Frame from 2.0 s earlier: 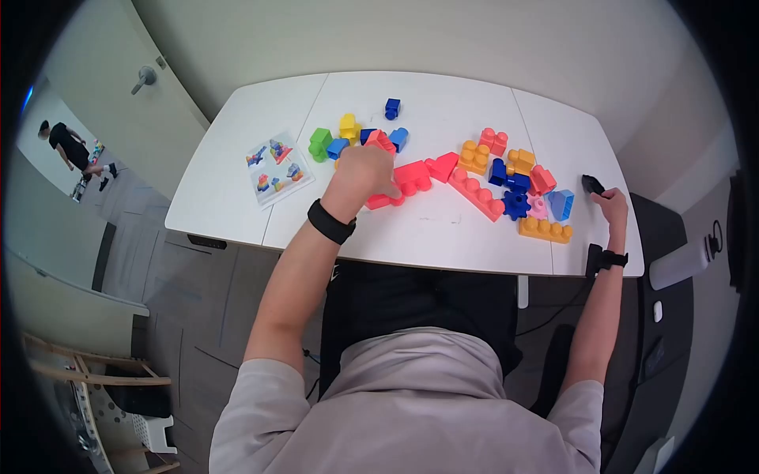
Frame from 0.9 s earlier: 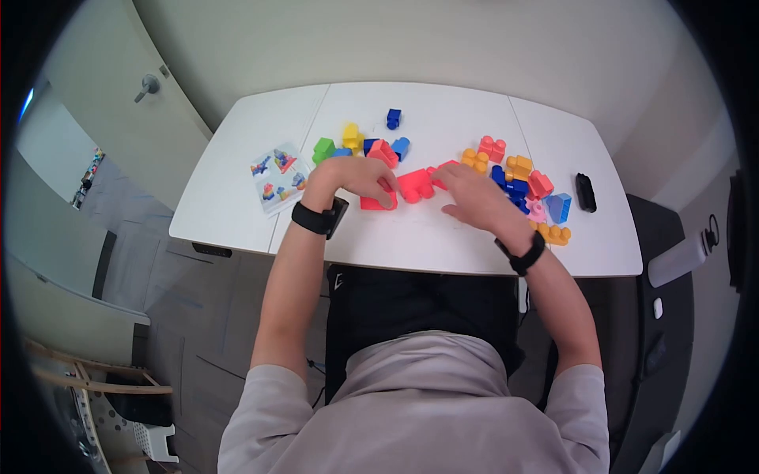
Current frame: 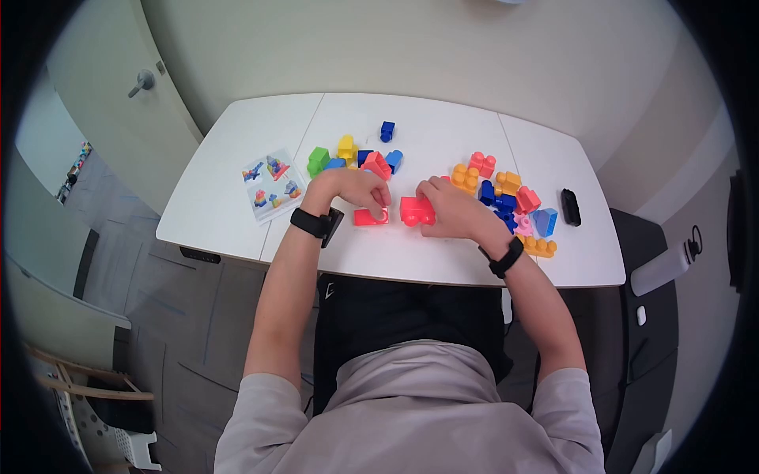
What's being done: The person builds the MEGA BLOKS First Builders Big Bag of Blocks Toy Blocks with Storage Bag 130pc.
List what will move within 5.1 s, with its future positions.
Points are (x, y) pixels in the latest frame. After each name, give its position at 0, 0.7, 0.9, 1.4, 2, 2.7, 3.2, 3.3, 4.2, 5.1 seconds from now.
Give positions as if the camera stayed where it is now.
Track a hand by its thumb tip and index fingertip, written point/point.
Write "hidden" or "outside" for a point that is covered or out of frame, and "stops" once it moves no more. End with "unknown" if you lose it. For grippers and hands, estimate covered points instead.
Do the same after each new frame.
red sloped block: (370, 217) (389, 224) (389, 224) (389, 224) (389, 225) stops
red two-stud block: (416, 211) (420, 226) stops
red sloped block: (439, 188) (439, 188) (437, 195) (432, 192) (458, 225) (449, 228) (456, 232) stops
long coral four-stud block: (481, 213) (481, 213) (481, 213) (481, 213) (481, 213) (481, 213) (480, 217) (480, 218) (427, 218) (427, 220)
left hand: (378, 216)/(382, 203) (398, 213)/(414, 198) (397, 204)/(407, 185) (405, 207)/(409, 184) (385, 230)/(398, 204) (390, 232)/(405, 209) (373, 206)/(386, 173) (365, 198)/(374, 162) (386, 202)/(387, 176) (367, 175)/(362, 154)
right hand: (426, 224)/(422, 195) (425, 224)/(429, 212) (439, 201)/(441, 185) (440, 199)/(430, 183) (444, 241)/(458, 215) (439, 239)/(447, 214) (481, 229)/(488, 211) (482, 226)/(487, 214) (436, 221)/(431, 207) (508, 178)/(509, 160)

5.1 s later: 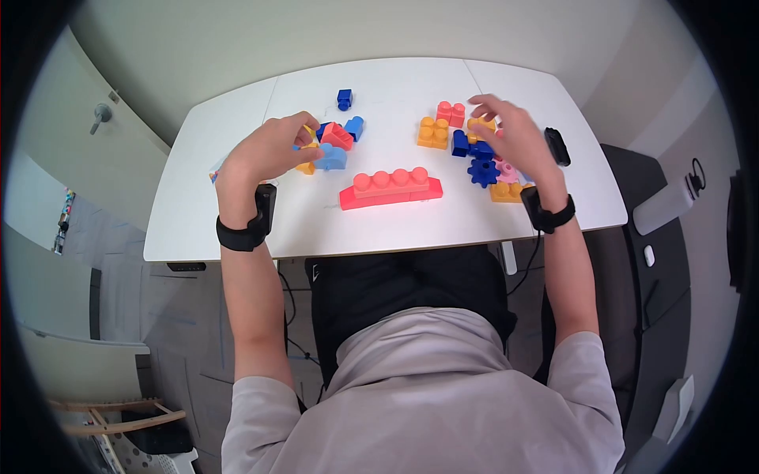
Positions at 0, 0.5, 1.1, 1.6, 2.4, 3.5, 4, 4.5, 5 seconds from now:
long orange four-stud block: (509, 192) (509, 192) (509, 192) (518, 194) (481, 167) (393, 167) stops
coral two-stud block: (451, 114) (451, 114) (451, 114) (451, 114) (451, 114) (449, 113) (437, 100) (392, 138) (391, 157)
left hand: (318, 150)/(311, 129) (315, 143)/(307, 121) (311, 143)/(308, 122) (334, 151)/(330, 130) (361, 182)/(367, 169) (351, 167)/(346, 135) (351, 153)/(350, 129) (377, 147)/(376, 124) (375, 165)/(375, 147)
right hand: (475, 123)/(474, 103) (510, 117)/(511, 105) (517, 162)/(519, 148) (532, 197)/(530, 178) (506, 174)/(506, 154) (454, 113)/(447, 95) (441, 104)/(435, 87) (396, 145)/(391, 126) (403, 163)/(396, 143)

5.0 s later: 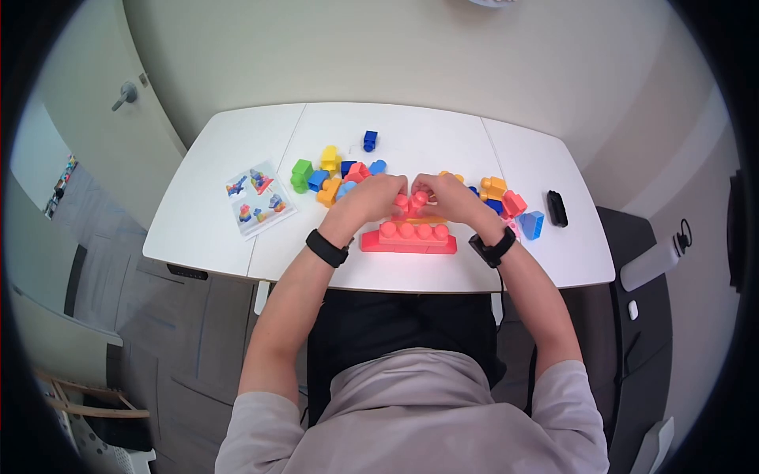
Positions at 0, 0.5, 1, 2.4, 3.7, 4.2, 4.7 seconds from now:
coral single-stud block: (514, 203) (514, 203) (512, 201) (426, 204) (426, 204) (426, 207) (425, 210)
coral single-stud block: hidden hidden (509, 212) (508, 204) (442, 204) stops
left hand: (396, 209)/(398, 193) (395, 207)/(397, 191) (387, 207)/(389, 187) (383, 202)/(387, 189) (384, 202)/(390, 189) (392, 235)/(403, 190) (392, 219)/(391, 187)
right hand: (422, 211)/(417, 192) (420, 211)/(416, 191) (513, 198)/(516, 183) (509, 211)/(511, 191) (445, 210)/(440, 191) (440, 238)/(437, 186) (452, 204)/(449, 172)

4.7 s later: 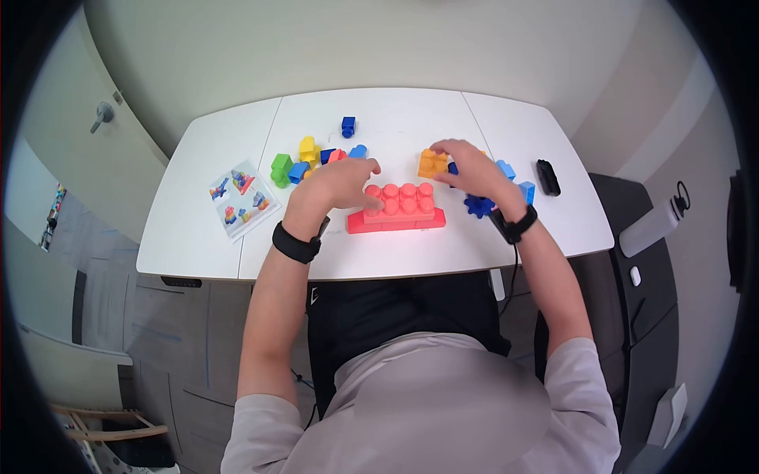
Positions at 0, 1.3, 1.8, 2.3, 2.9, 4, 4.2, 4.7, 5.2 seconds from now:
orange two-stud block: (432, 166) (410, 195) (410, 198) stops
orange two-stud block: hidden (424, 162) (424, 153) (390, 196) stops
left hand: (375, 204)/(371, 171) (367, 203)/(363, 178) (371, 212)/(362, 187) (365, 217)/(362, 189) (383, 222)/(385, 188) (313, 171)/(311, 158) (306, 175)/(306, 164) (283, 163)/(275, 147) (283, 170)/(273, 152)
right hand: (437, 182)/(430, 149) (424, 172)/(421, 145) (427, 167)/(427, 139) (399, 211)/(389, 176) (410, 218)/(405, 178) (498, 180)/(498, 161) (495, 185)/(494, 166) (485, 177)/(482, 160) (476, 166)/(467, 155)

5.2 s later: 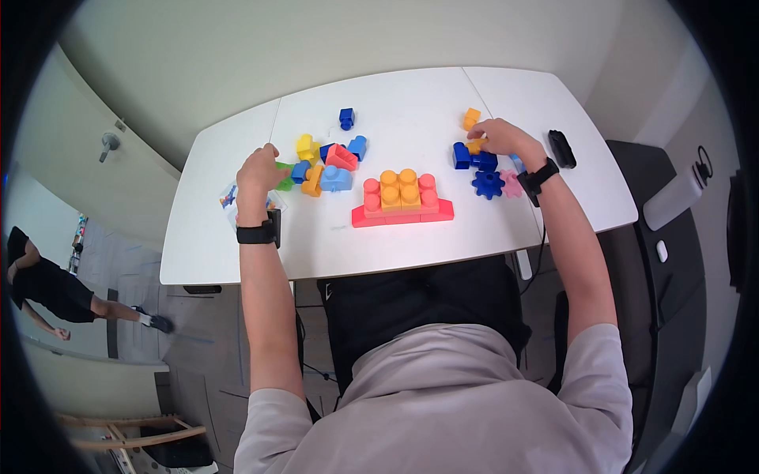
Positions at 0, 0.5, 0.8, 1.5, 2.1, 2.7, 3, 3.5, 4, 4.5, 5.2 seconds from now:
orange single-stud block: (477, 145) (461, 133) (426, 173) stops
orange single-stud block: (471, 117) (471, 117) (471, 117) (471, 121) (395, 137) (358, 171) (366, 178) stops
orange two-stud block: (313, 179) (313, 179) (313, 179) (313, 179) (313, 179) (313, 179) (313, 179) (313, 179) (314, 176) (304, 173) (390, 158)
green block: (283, 182) (294, 207) stops
left hand: (284, 171)/(273, 155) (309, 150)/(300, 135) (324, 148)/(316, 135) (323, 146)/(314, 132) (381, 148)/(377, 124) (352, 177)/(351, 157) (361, 183)/(361, 165) (318, 175)/(309, 164) (317, 191)/(300, 178) (294, 181)/(282, 168) (376, 173)/(380, 142)
right hand: (483, 144)/(472, 132) (465, 138)/(457, 115) (437, 179)/(420, 154) (482, 118)/(464, 110) (405, 143)/(402, 117) (429, 172)/(425, 155) (426, 177)/(421, 159) (429, 178)/(424, 153) (432, 179)/(427, 158) (433, 179)/(429, 160) (419, 159)/(415, 133)

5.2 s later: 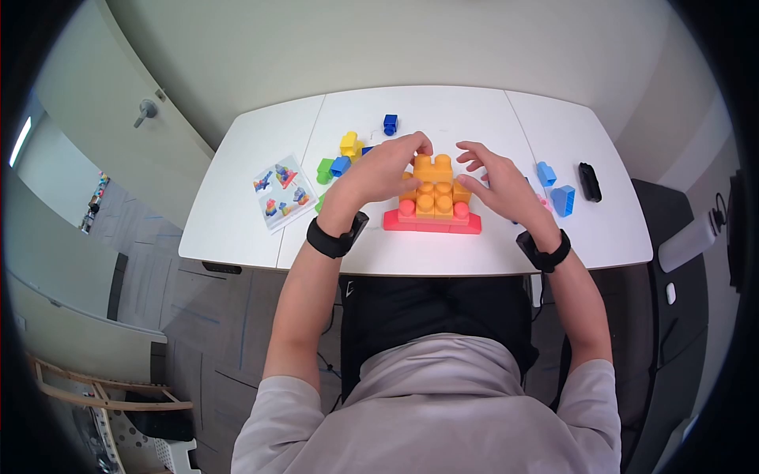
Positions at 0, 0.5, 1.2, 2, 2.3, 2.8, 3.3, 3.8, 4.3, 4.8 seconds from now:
orange two-stud block: (433, 168) (434, 181) stops
yellow single-stud block: (349, 142) (349, 142) (349, 142) (349, 142) (349, 142) (351, 139) (460, 144) (463, 169) stops
yellow single-stud block: (356, 150) (356, 150) (356, 150) (356, 150) (356, 150) (356, 150) (356, 150) (356, 150) (355, 149) (402, 158)
left hand: (418, 180)/(426, 152) (419, 187)/(427, 167) (419, 188)/(423, 171) (324, 153)/(318, 147) (318, 168)/(310, 163) (357, 142)/(340, 131) (449, 160)/(450, 130) (356, 140)/(358, 123) (355, 151)/(356, 135) (391, 163)/(401, 138)
right hand: (461, 174)/(460, 149) (450, 184)/(448, 167) (449, 188)/(445, 172) (509, 174)/(504, 155) (490, 181)/(483, 165) (491, 178)/(486, 164) (461, 155)/(463, 126) (465, 176)/(465, 161) (469, 183)/(466, 163) (468, 184)/(467, 163)

